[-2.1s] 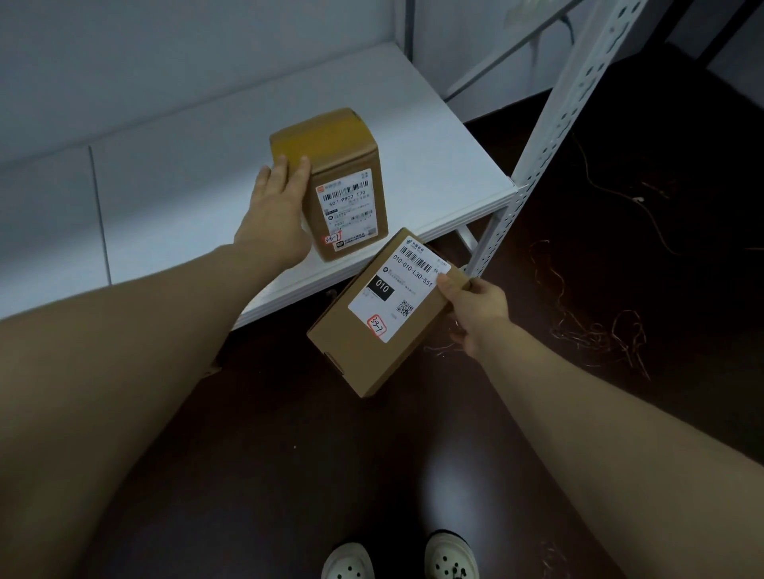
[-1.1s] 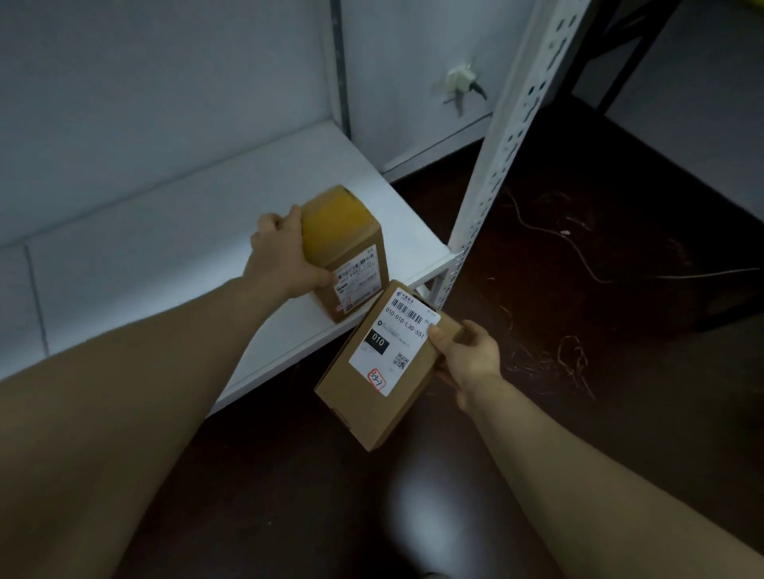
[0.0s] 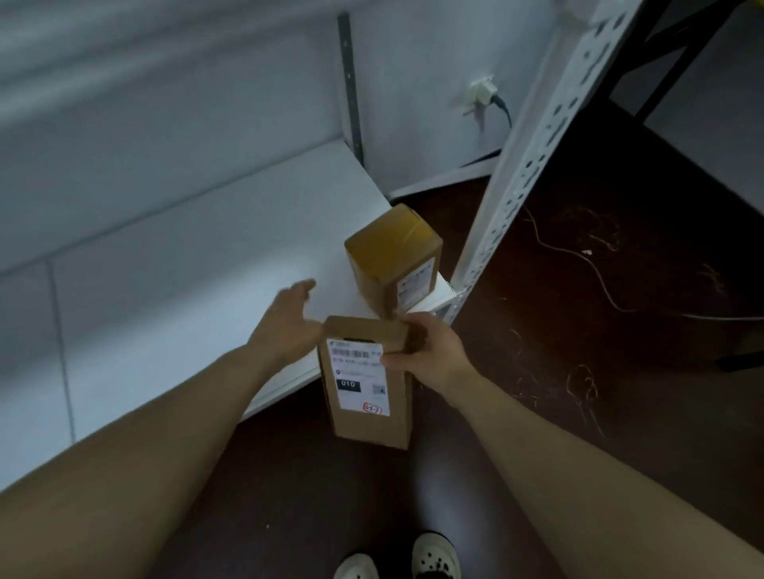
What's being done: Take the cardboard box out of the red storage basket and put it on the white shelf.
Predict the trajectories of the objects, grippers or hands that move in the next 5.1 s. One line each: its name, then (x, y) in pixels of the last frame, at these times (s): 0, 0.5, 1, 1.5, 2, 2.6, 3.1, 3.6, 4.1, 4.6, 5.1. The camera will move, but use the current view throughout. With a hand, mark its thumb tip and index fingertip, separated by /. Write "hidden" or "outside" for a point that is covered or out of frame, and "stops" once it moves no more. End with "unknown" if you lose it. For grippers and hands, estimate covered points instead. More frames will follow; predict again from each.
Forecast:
flat cardboard box with 010 label: (368, 381) (260, 312) (291, 310) (278, 328) (210, 367) (192, 379) (196, 381) (197, 381) (172, 411) (172, 411) hidden
left hand: (326, 324)/(312, 273) (242, 324)/(229, 279) (279, 309)/(264, 274) (263, 337)/(253, 298) (190, 377)/(179, 327) (174, 387)/(154, 330) (184, 396)/(152, 326) (179, 390)/(161, 327) (149, 443)/(80, 348) outside unknown
right hand: (382, 362)/(394, 324) (359, 287)/(338, 237) (390, 288)/(358, 212) (370, 298)/(323, 235) (240, 354)/(226, 308) (224, 365)/(209, 318) (222, 373)/(210, 303) (224, 370)/(201, 311) (199, 410)/(208, 304) outside unknown

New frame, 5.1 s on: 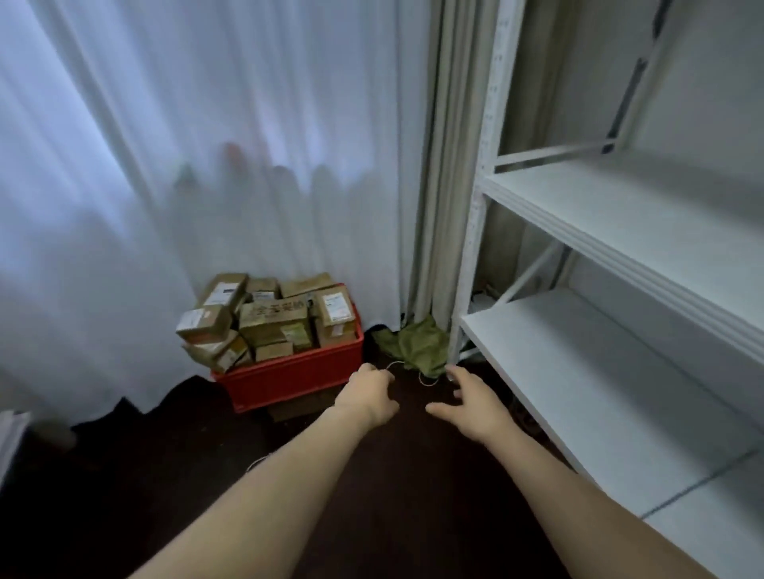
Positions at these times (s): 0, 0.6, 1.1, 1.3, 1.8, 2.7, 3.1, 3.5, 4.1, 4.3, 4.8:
small cardboard box with white label: (204, 324) (204, 324) (204, 324) (204, 324) (198, 323) (190, 289) (193, 239) (206, 201) (230, 191) (252, 200) (314, 263)
left hand: (396, 404)/(391, 375) (224, 331)/(221, 323) (181, 321)/(169, 319) (172, 316)/(163, 314) (166, 311)/(161, 310) (167, 275)/(159, 289) (178, 222)/(184, 228) (189, 187)/(195, 190) (213, 177)/(218, 180) (233, 187)/(239, 184) (289, 239)/(318, 222)
right hand: (423, 405)/(444, 363) (247, 312)/(261, 292) (219, 292)/(227, 284) (210, 295)/(221, 287) (209, 308)/(220, 310) (188, 264)/(189, 258) (193, 207)/(186, 207) (211, 176)/(209, 166) (233, 167)/(234, 155) (252, 175)/(263, 164) (302, 249)/(330, 234)

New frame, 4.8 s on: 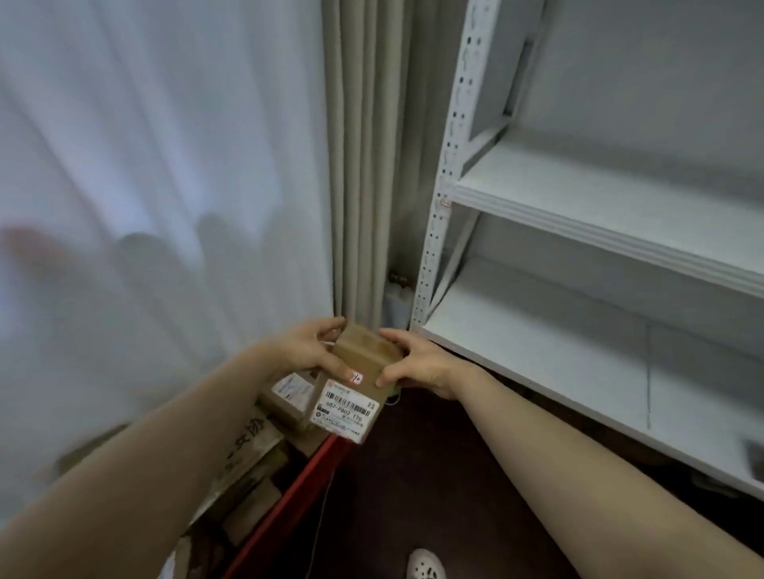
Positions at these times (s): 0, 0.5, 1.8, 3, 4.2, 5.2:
small cardboard box with white label: (355, 383) (641, 483) outside outside outside outside
left hand: (351, 382)/(344, 323) (645, 495)/(628, 416) outside outside outside outside
right hand: (374, 386)/(374, 335) (663, 500)/(657, 441) outside outside outside outside

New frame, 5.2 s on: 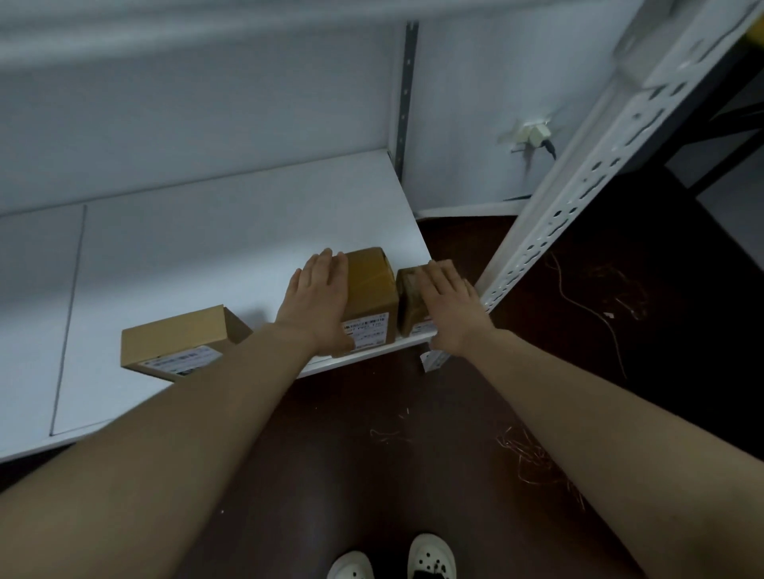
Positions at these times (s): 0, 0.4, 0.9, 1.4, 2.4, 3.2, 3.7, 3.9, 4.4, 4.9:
left hand: (360, 344)/(340, 249) (301, 452)/(294, 330) unknown
right hand: (434, 334)/(420, 261) (339, 434)/(338, 316) unknown

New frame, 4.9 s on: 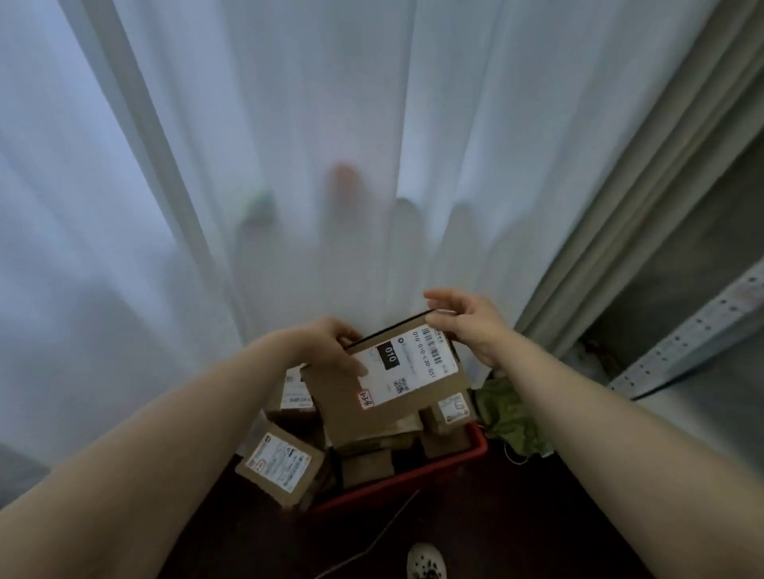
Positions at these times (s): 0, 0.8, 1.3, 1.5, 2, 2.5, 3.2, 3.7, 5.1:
flat cardboard box with 010 label: (384, 378) outside outside outside outside hidden hidden hidden outside
left hand: (367, 370)/(366, 341) outside outside outside outside unknown
right hand: (425, 322)/(420, 299) outside outside outside unknown

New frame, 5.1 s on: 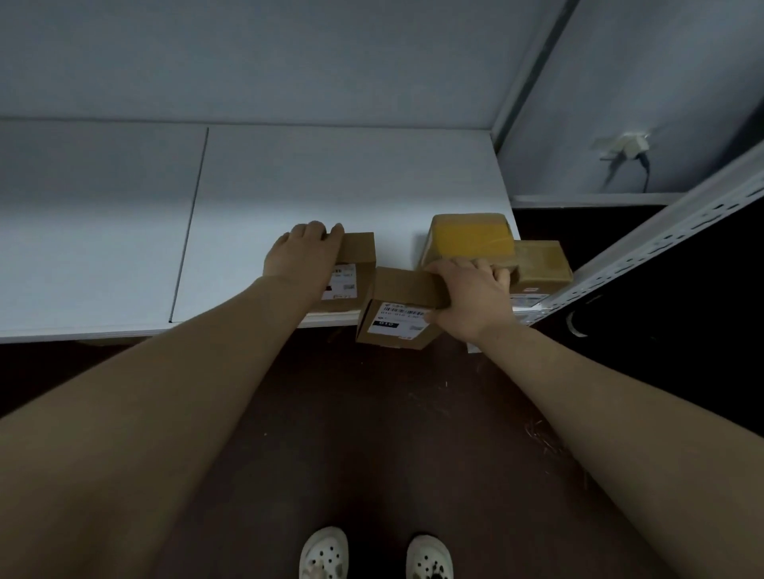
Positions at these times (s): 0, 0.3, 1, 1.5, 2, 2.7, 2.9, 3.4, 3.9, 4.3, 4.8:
flat cardboard box with 010 label: (338, 271) (309, 277) (305, 278) (298, 279) stops
flat cardboard box with 010 label: (403, 308) (391, 297) (389, 278) (388, 279) (386, 273) (387, 267) (387, 266) (388, 270) (388, 270) (395, 277) (395, 277)
left hand: (321, 278)/(335, 218) (288, 283)/(304, 226) (283, 286)/(293, 228) (364, 271)/(364, 225) (366, 266)/(364, 230) (363, 257)/(362, 222) (364, 258)/(362, 221) (362, 259)/(365, 227) (369, 270)/(361, 220) (361, 277)/(355, 210) (70, 507)/(24, 351)
right hand: (426, 306)/(422, 261) (415, 297)/(412, 251) (415, 275)/(408, 236) (412, 270)/(403, 233) (409, 268)/(403, 225) (409, 260)/(400, 222) (409, 260)/(400, 214) (407, 264)/(398, 228) (401, 281)/(400, 212) (398, 295)/(404, 210) (97, 534)/(107, 319)

